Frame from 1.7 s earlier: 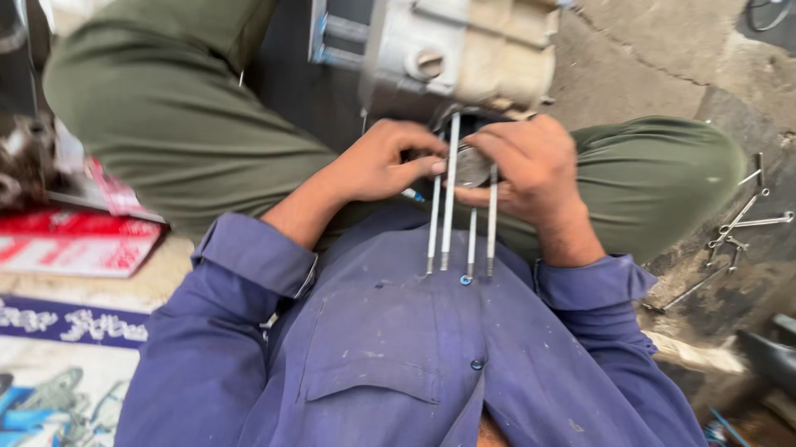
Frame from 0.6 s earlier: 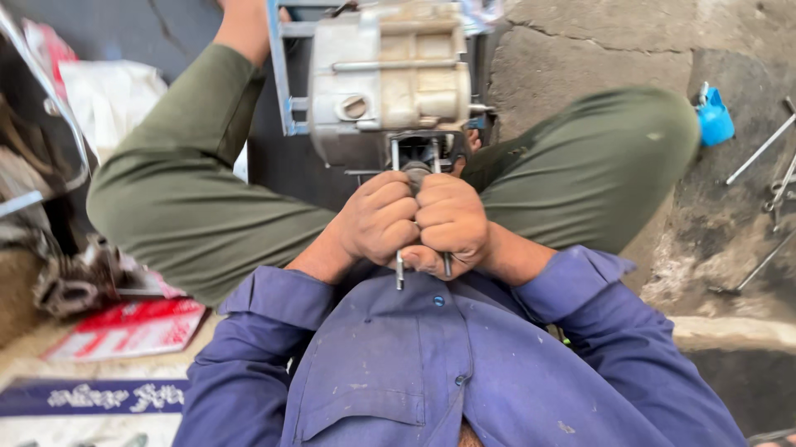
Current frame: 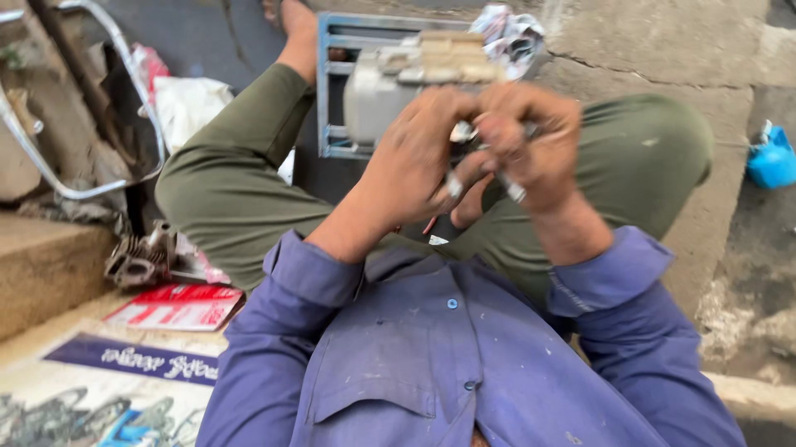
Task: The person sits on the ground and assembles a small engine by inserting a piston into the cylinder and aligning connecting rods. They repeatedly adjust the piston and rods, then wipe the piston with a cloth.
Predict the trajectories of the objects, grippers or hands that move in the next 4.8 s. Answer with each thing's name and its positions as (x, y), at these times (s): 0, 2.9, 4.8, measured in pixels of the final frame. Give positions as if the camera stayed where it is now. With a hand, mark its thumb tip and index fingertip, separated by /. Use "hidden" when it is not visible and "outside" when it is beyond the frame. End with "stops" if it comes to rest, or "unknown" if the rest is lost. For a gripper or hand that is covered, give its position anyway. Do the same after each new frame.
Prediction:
engine crankcase with long studs: (417, 93) (429, 107) (429, 107)
metal piston: hidden (460, 73) (447, 91)
left hand: (493, 164)/(474, 115) (411, 113)/(391, 87) (422, 108)/(398, 83)
right hand: (492, 122)/(497, 140) (536, 91)/(536, 86) (516, 79)/(510, 75)

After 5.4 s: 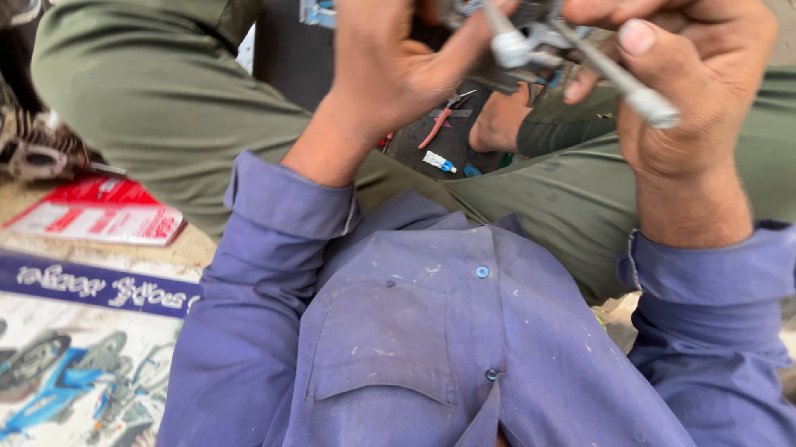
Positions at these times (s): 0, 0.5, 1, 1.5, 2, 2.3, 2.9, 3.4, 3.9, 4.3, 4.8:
left hand: (498, 9)/(457, 0) (487, 39)/(447, 10) unknown
right hand: (635, 30)/(616, 26) (650, 12)/outside (614, 22)/(603, 27) (613, 49)/(597, 29) (613, 41)/(601, 22) (589, 33)/(580, 45) (564, 31)/(554, 6) (558, 32)/(547, 17) (556, 34)/(540, 21) (556, 33)/(538, 16) (555, 35)/(541, 22)

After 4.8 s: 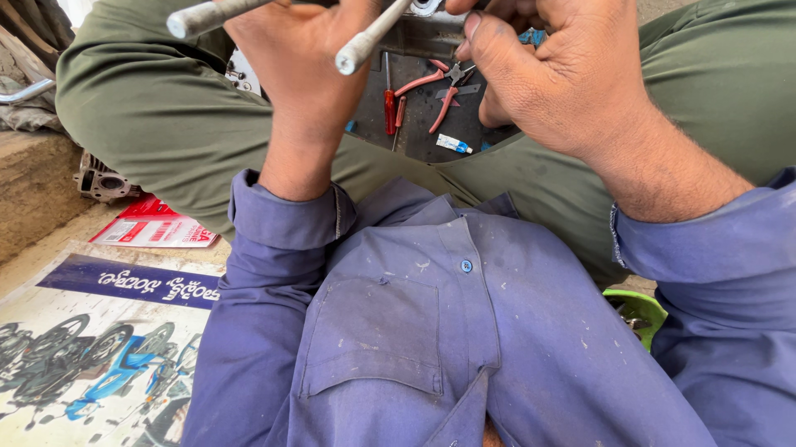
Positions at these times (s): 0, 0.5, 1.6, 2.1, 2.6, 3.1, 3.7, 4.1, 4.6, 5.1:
left hand: outside/(339, 15) outside (435, 9)/outside (433, 23)/outside (440, 9)/outside outside outside outside outside outside
right hand: (487, 24)/(472, 13) (494, 0)/(478, 17) (559, 36)/outside (567, 17)/outside outside outside outside outside outside outside

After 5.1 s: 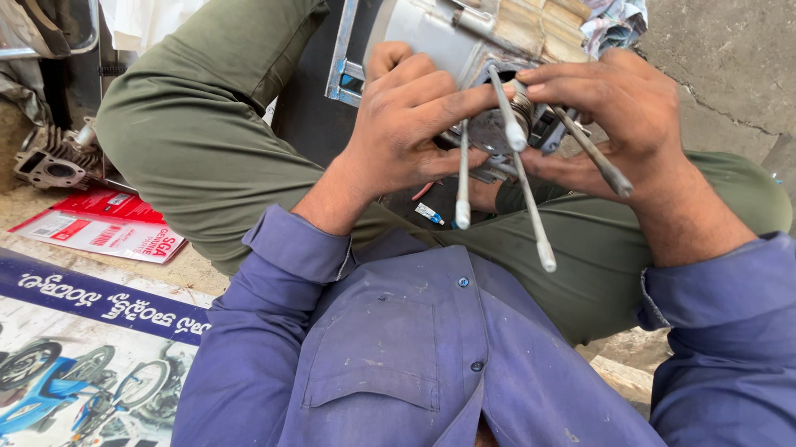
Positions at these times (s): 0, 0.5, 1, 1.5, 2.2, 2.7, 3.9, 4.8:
metal piston: (501, 122) (496, 120) (492, 120) (492, 122) (482, 128) (486, 132) (532, 135) (505, 128)
left hand: (483, 160)/(497, 95) (463, 149)/(493, 89) (471, 147)/(494, 87) (491, 154)/(487, 91) (462, 150)/(479, 101) (476, 165)/(474, 101) unknown
right hand: (511, 148)/(533, 90) (521, 147)/(536, 93) (522, 150)/(535, 96) (509, 149)/(531, 94) (507, 166)/(548, 133) (532, 166)/(557, 147) (546, 156)/(570, 155) (510, 184)/(556, 124)

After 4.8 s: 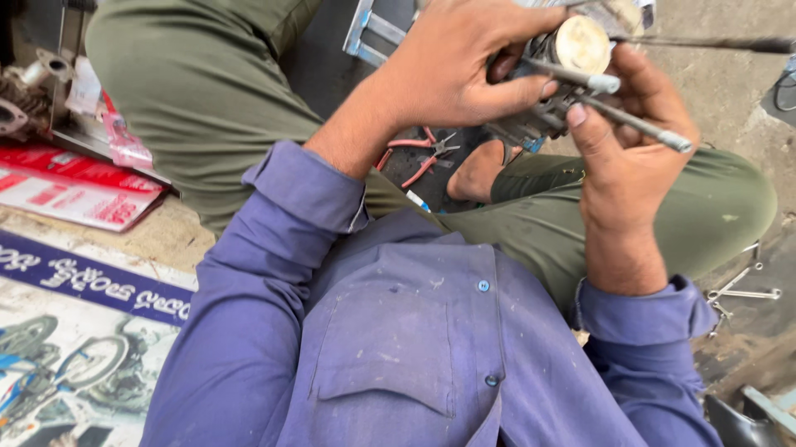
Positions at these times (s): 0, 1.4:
left hand: (539, 91)/(568, 19) (566, 109)/(552, 19)
right hand: (575, 110)/(626, 51) (566, 115)/(609, 65)

